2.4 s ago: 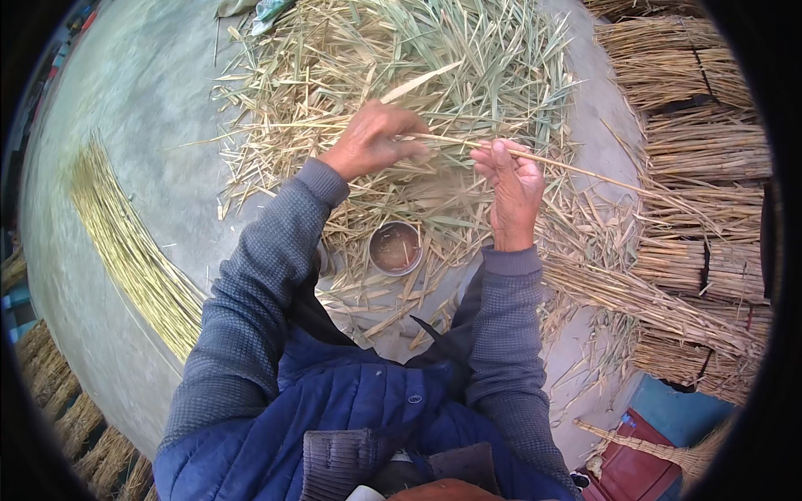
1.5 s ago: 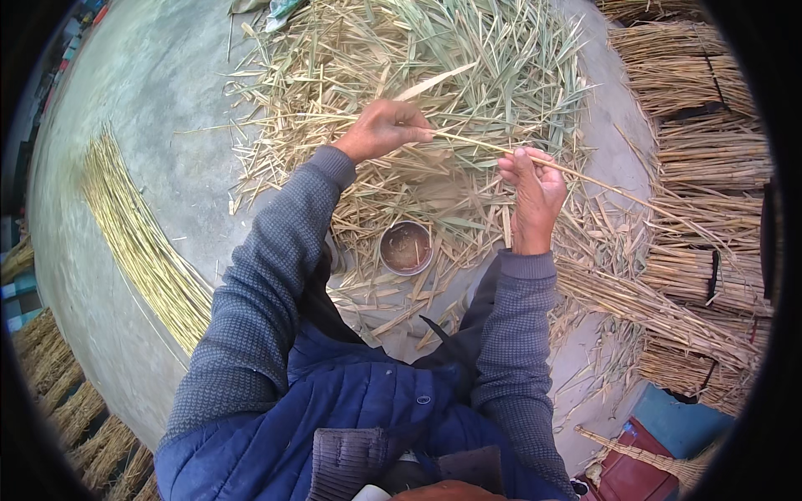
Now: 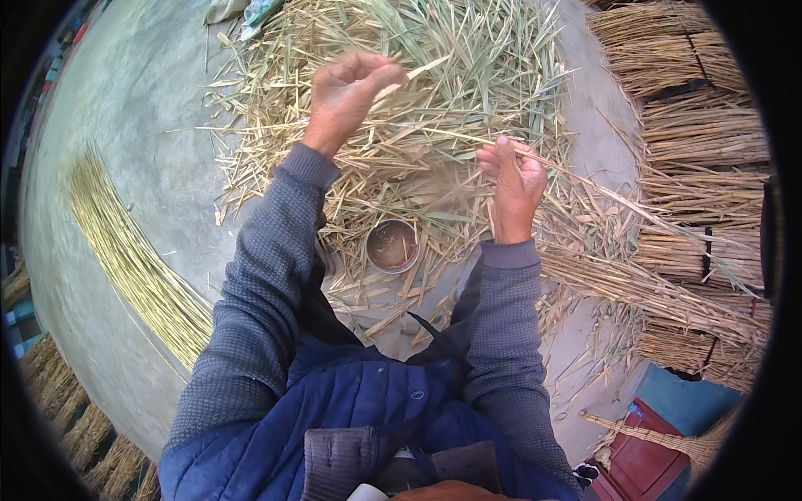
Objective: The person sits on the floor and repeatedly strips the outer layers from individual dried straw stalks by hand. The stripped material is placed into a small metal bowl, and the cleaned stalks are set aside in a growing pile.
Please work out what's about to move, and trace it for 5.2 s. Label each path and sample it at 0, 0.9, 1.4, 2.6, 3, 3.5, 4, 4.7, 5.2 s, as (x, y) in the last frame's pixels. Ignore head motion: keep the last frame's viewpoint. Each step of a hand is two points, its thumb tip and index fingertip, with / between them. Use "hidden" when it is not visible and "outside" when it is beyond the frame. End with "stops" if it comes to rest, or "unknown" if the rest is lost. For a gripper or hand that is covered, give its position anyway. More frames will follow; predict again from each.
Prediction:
thin straw stalk with green leaves: (461, 135) (460, 137) (452, 116) (436, 142) (436, 142) (451, 145) (439, 139) (434, 135) (435, 131)
left hand: (394, 69)/(393, 70) (441, 134)/(439, 113) (393, 113)/(382, 112) (392, 78)/(388, 80) (437, 147)/(427, 137) (444, 149)/(437, 141) (340, 57)/(336, 61) (384, 94)/(377, 93) (431, 136)/(422, 129)
right hand: (504, 138)/(499, 142) (473, 136)/(472, 134) (515, 137)/(513, 133) (497, 145)/(499, 143) (472, 139)/(471, 134) (490, 138)/(491, 136) (506, 144)/(508, 143) (502, 141)/(502, 137) (500, 141)/(499, 137)

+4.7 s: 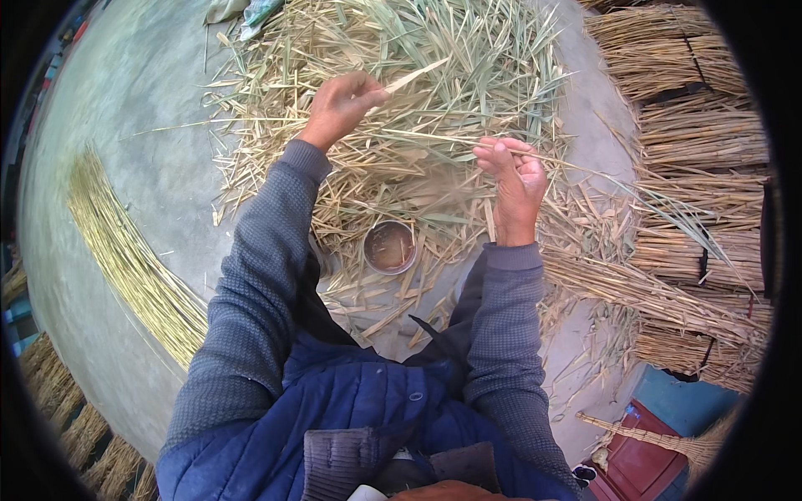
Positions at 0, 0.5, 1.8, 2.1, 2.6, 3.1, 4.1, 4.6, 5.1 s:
thin straw stalk with green leaves: (432, 137) (434, 133) (444, 145) (441, 147) (225, 146) (153, 249) hidden hidden hidden
left hand: (383, 95)/(376, 95) (429, 138)/(421, 130) (436, 146)/(425, 148) (431, 147)/(420, 149) (377, 151)/(367, 144) (224, 281)/(211, 278) (218, 314)/(217, 311) (225, 320)/(221, 320) (222, 309)/(222, 307)
right hand: (500, 143)/(500, 140) (498, 143)/(497, 139) (496, 150)/(500, 144) (485, 148)/(495, 144) (493, 145)/(501, 132) (473, 147)/(484, 129) (588, 277)/(595, 274) (611, 269)/(620, 277) (645, 262)/(642, 259)

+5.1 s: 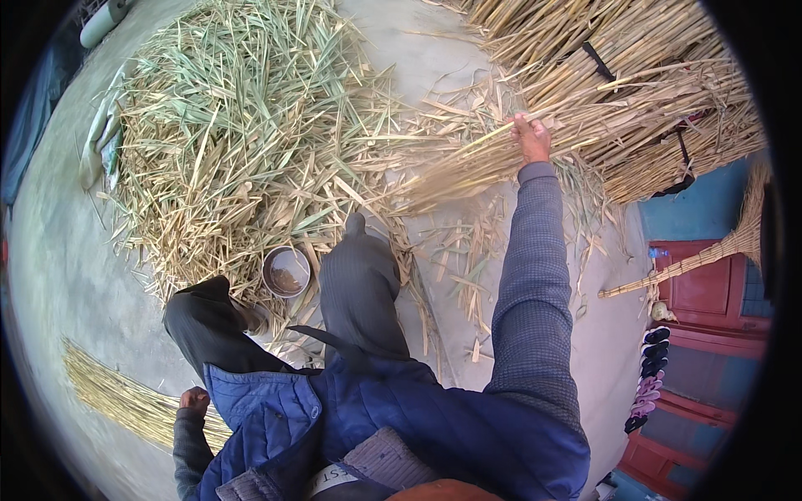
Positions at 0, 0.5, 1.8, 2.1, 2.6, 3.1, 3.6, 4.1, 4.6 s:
long yellow straw stalk: (539, 118) (340, 101) (239, 139) (259, 136) (248, 140) (246, 140) (229, 158) (234, 150) (221, 155)
left hand: (204, 397)/(204, 396) (164, 253)/(151, 242) (185, 193)/(175, 186) (105, 198)/(106, 198) (213, 185)/(210, 179) (201, 195)/(197, 184) (136, 181)/(138, 182) (193, 199)/(187, 192) (201, 187)/(190, 178)
right hand: (515, 112)/(513, 112) (354, 81)/(359, 76) (252, 113)/(265, 123) (265, 113)/(279, 122) (225, 149)/(237, 147) (251, 121)/(258, 125) (243, 132)/(248, 130) (222, 151)/(231, 149) (233, 134)/(245, 135)

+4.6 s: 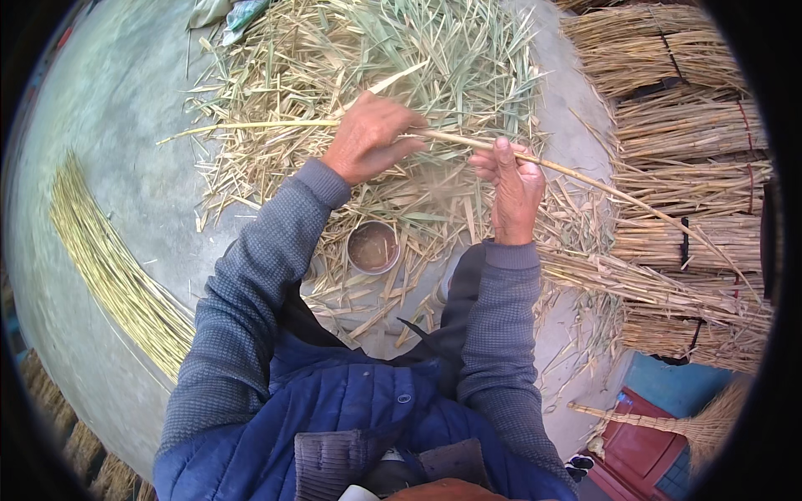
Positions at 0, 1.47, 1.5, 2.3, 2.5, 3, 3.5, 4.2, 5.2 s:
long yellow straw stalk: (470, 142) (451, 144) (450, 144) (438, 136) (432, 142) (439, 141) (440, 136) (429, 138) (439, 131)
left hand: (420, 147)/(415, 129) (313, 67)/(314, 69) (304, 64)/(304, 66) (343, 132)/(333, 122) (401, 152)/(393, 141) (420, 144)/(412, 138) (386, 147)/(383, 134) (364, 109)/(354, 100) (359, 133)/(348, 128)
right hand: (504, 142)/(497, 143) (507, 143)/(502, 150) (506, 144)/(501, 151) (486, 141)/(481, 139) (467, 141)/(463, 137) (468, 143)/(464, 139) (498, 137)/(493, 137) (505, 145)/(504, 140) (510, 136)/(505, 131)

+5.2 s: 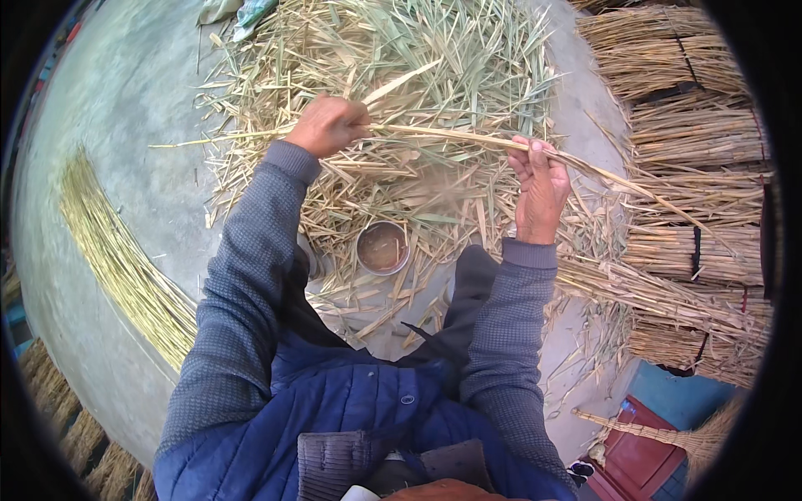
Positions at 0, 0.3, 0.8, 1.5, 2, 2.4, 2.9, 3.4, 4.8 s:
long yellow straw stalk: (451, 134) (450, 139) (450, 141) (429, 135) (426, 133) (441, 136) (439, 133) (429, 131) (405, 135)
left hand: (369, 134)/(357, 128) (420, 152)/(413, 136) (430, 141)/(422, 131) (327, 71)/(326, 78) (362, 102)/(351, 115) (352, 106)/(334, 92) (375, 126)/(364, 122) (441, 133)/(435, 128) (429, 140)/(422, 126)
right hand: (525, 142)/(519, 135) (507, 144)/(503, 138) (492, 151)/(494, 143) (520, 155)/(517, 147) (514, 147)/(512, 141) (501, 143)/(498, 141) (536, 143)/(530, 140) (492, 137)/(487, 138) (488, 132)/(480, 141)

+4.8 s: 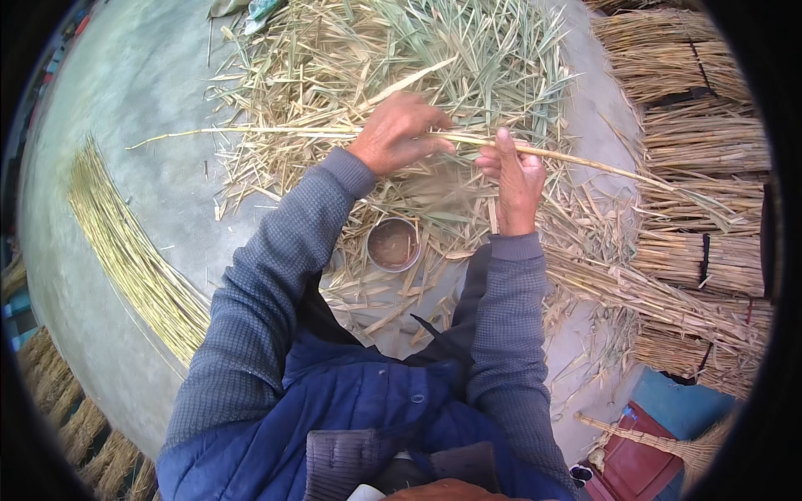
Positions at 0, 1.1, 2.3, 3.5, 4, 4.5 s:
long yellow straw stalk: (420, 133) (418, 145) (405, 127) (377, 129) (369, 113) (377, 122)
left hand: (444, 138)/(437, 124) (374, 72)/(368, 71) (453, 137)/(446, 133) (456, 143)/(448, 126) (419, 123)/(406, 118) (442, 112)/(432, 110)
right hand: (504, 132)/(495, 141) (522, 141)/(513, 146) (517, 147)/(511, 143) (498, 132)/(487, 139) (537, 145)/(532, 132) (525, 146)/(520, 139)

